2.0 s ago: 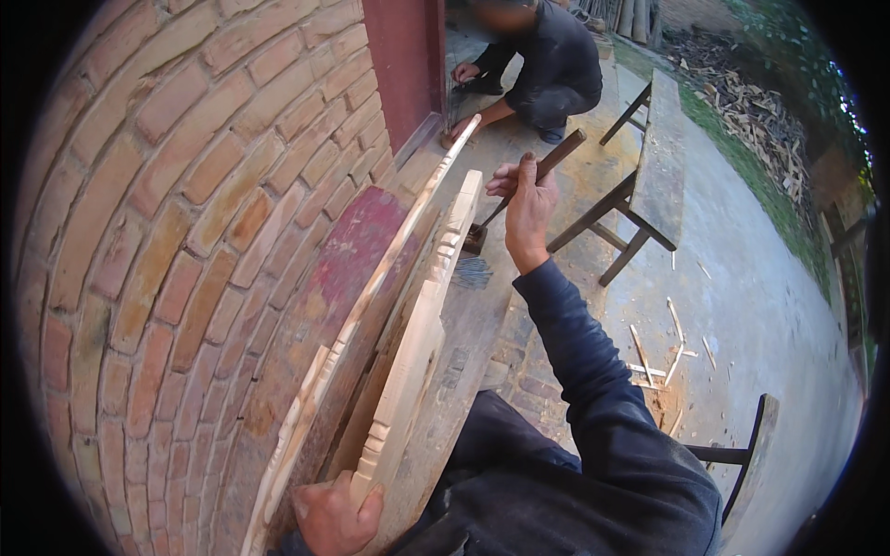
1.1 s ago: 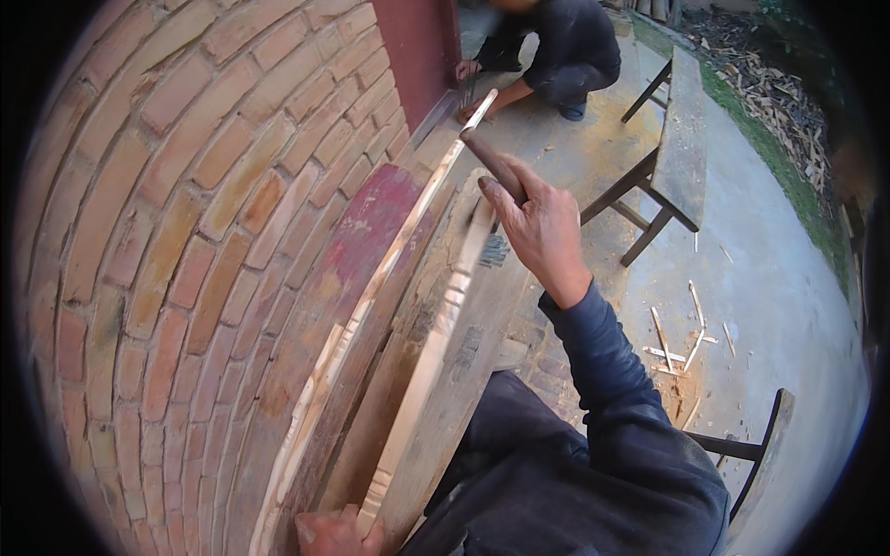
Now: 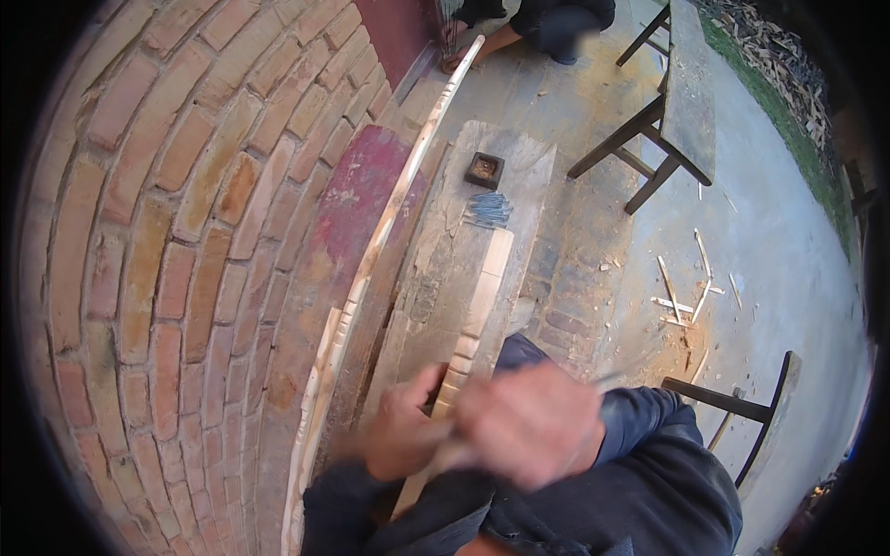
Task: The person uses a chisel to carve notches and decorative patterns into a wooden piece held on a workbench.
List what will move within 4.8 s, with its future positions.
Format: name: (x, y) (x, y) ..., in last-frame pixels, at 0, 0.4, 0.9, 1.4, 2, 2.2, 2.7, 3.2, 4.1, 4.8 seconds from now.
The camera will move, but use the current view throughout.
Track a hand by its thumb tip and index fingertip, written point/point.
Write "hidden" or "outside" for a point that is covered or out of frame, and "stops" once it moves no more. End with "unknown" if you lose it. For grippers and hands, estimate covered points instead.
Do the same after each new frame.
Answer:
wood-handled chisel: (508, 428) (451, 453) (446, 467) (450, 466) (447, 463) (441, 461) (447, 465) (438, 460) (435, 454) (437, 478)
short notched pale wooden piece: (458, 373) (453, 375) (455, 371) (454, 372) (450, 370) (446, 370) (450, 373) (448, 374) (438, 367) (442, 375)
left hand: (474, 413)/(460, 372) (469, 414)/(468, 377) (446, 421)/(465, 388) (446, 423)/(467, 386) (446, 431)/(460, 396) (443, 429)/(457, 398) (454, 402)/(453, 403) (440, 393)/(454, 405) (429, 417)/(446, 407) (428, 431)/(457, 397)
right hand: (440, 437)/(470, 395) (394, 555)/(385, 543) outside/(407, 550) outside/(441, 548) outside/(436, 545) outside/(424, 546) (426, 545)/(427, 529) (407, 554)/(401, 539) (416, 554)/(413, 536) outside/(411, 550)

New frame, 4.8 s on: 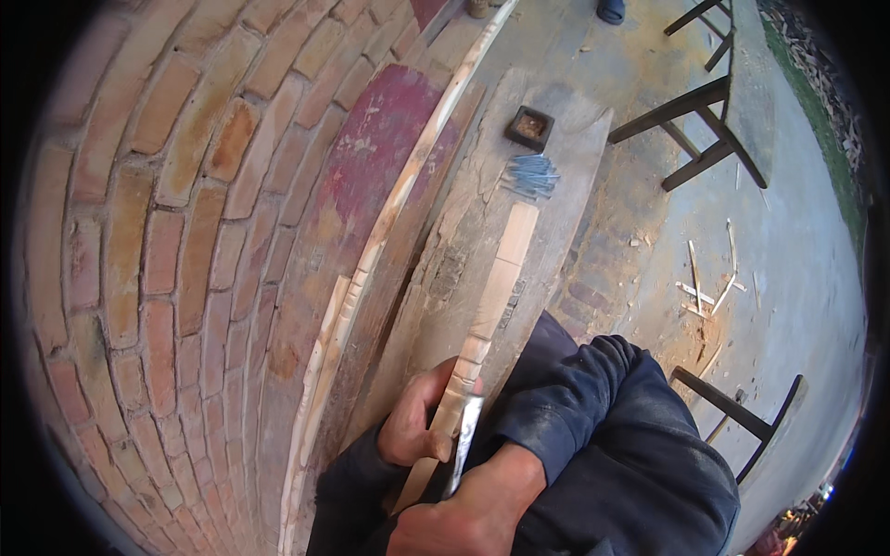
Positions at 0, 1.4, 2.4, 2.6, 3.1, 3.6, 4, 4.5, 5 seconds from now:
wood-handled chisel: (451, 491) (458, 472) (445, 492) (461, 481) (459, 477) (455, 474) (450, 467) (435, 455) (445, 480)
short notched pale wooden piece: (466, 370) (474, 367) (471, 385) (473, 386) (477, 384) (478, 383) (477, 378) (477, 376) (471, 381)
left hand: (447, 444)/(478, 388) (449, 454)/(482, 393) (431, 469)/(484, 393) (446, 475)/(482, 396) (446, 474)/(485, 400) (444, 473)/(483, 399) (450, 464)/(481, 398) (456, 426)/(482, 391) (394, 447)/(487, 386)
right hand: outside outside outside outside outside/(443, 551) outside outside (373, 553)/(399, 539) outside/(412, 547)

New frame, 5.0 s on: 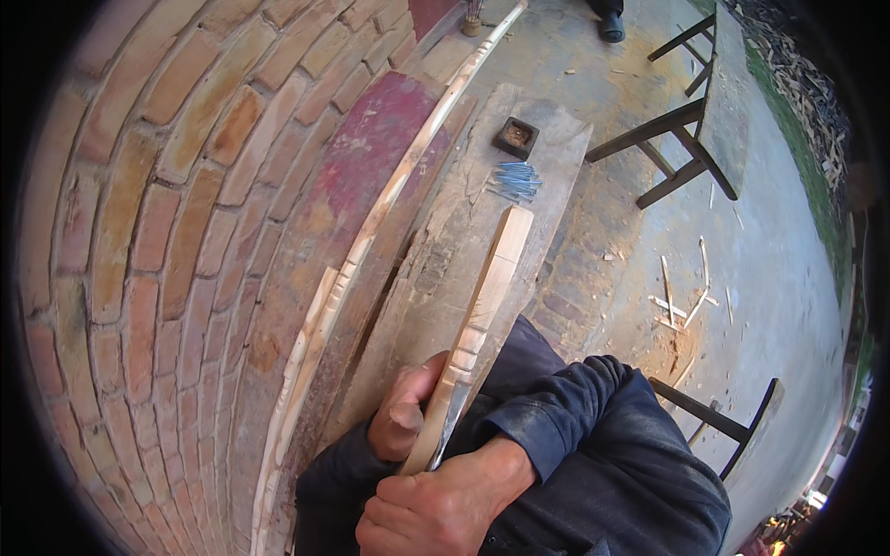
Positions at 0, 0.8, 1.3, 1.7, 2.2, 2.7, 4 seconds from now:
wood-handled chisel: (432, 466) (427, 449) (426, 446) (425, 434) (418, 475) (681, 98) hidden
short notched pale wooden piece: (459, 364) (459, 365) (459, 362) (462, 360) (457, 366) (440, 354) (451, 341)
left hand: (388, 421)/(471, 377) (432, 413)/(471, 380) (439, 408)/(473, 383) (430, 414)/(470, 377) (424, 398)/(470, 373) (447, 416)/(455, 377) (459, 405)/(468, 337)
right hand: outside/(401, 537) outside/(406, 538) outside/(402, 533) outside/(379, 526) outside/(370, 544) (666, 77)/(643, 72) (384, 552)/(433, 520)

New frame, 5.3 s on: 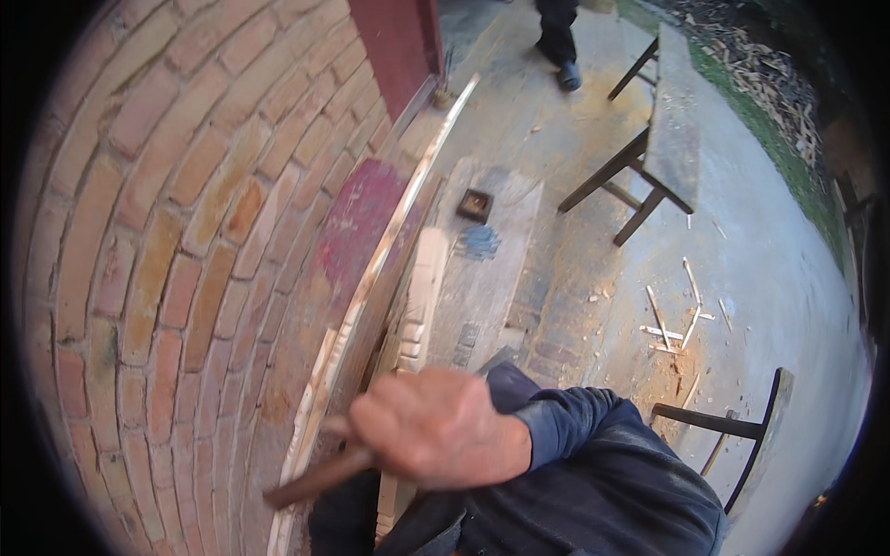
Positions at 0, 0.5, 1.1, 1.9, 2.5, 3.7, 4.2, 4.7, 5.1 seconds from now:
wood-handled chisel: (373, 456) (558, 379) (497, 430) (495, 434) (497, 434) (497, 435) (493, 431) (498, 432) (497, 424)
short notched pale wooden piece: (409, 361) (418, 379) (408, 379) (406, 377) (408, 378) (410, 372) stops
right hand: (363, 425)/(389, 418) (594, 403)/(556, 368) (508, 463)/(490, 428) (496, 463)/(488, 421) (504, 456)/(489, 415) (500, 453)/(488, 422) (499, 452)/(486, 418) (502, 448)/(492, 419) (505, 440)/(491, 406)

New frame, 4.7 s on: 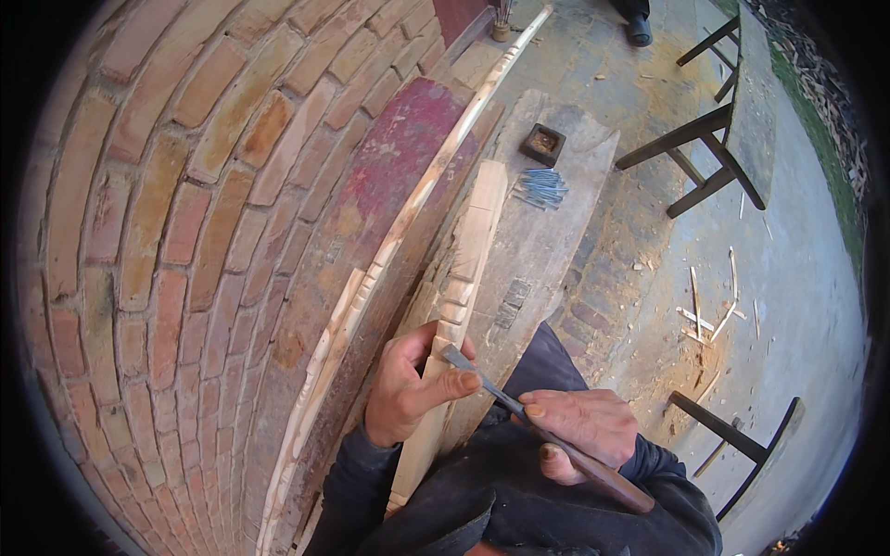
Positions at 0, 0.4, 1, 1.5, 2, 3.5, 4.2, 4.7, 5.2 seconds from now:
wood-handled chisel: (540, 427) (541, 418) (548, 424) (546, 412) (549, 418) (562, 413) (559, 412) (580, 388) (627, 316)
left hand: (481, 375)/(469, 355) (480, 369)/(472, 353) (485, 379)/(472, 353) (478, 363)/(471, 358) (483, 376)/(474, 351) (484, 365)/(480, 356) (484, 367)/(478, 354) (476, 372)/(478, 355) (462, 389)/(465, 347)
right hand: (540, 445)/(536, 411) (547, 438)/(539, 396) (552, 439)/(543, 404) (552, 428)/(538, 392) (551, 430)/(542, 398) (562, 427)/(550, 392) (558, 423)/(545, 391) (601, 429)/(573, 369) (599, 293)/(623, 274)

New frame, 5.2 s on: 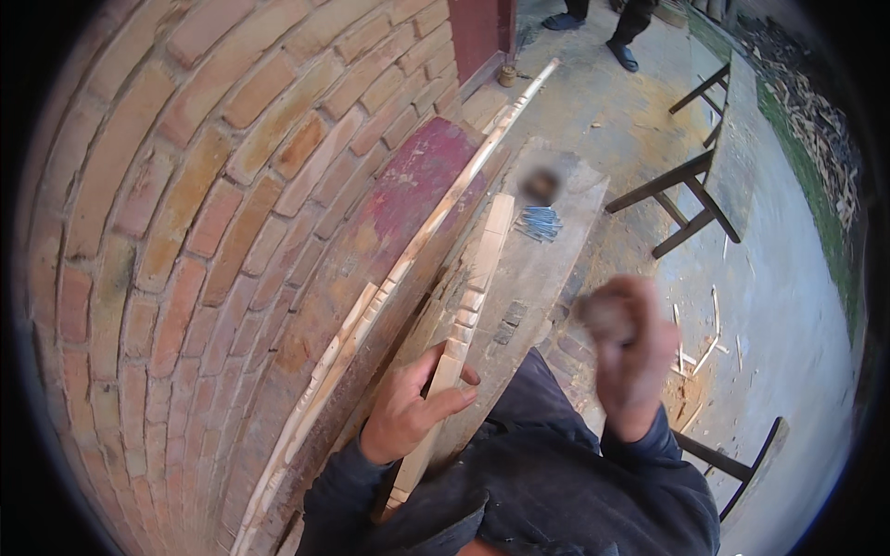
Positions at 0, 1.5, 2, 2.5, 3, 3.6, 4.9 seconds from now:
wood-handled chisel: (609, 320) (378, 453) (377, 456) (380, 443) (372, 438) (363, 428) (365, 433)
short notched pale wooden piece: (452, 354) (478, 363) stops
left hand: (467, 390)/(468, 356) (462, 418)/(446, 378) (468, 411)/(445, 379) (471, 405)/(442, 377) (472, 407)/(447, 377) stops
right hand: (586, 301)/(606, 287) (355, 491)/(316, 455) (357, 500)/(315, 461) (348, 500)/(313, 457) (334, 489)/(317, 453) (315, 471)/(294, 430) (314, 475)/(294, 435)

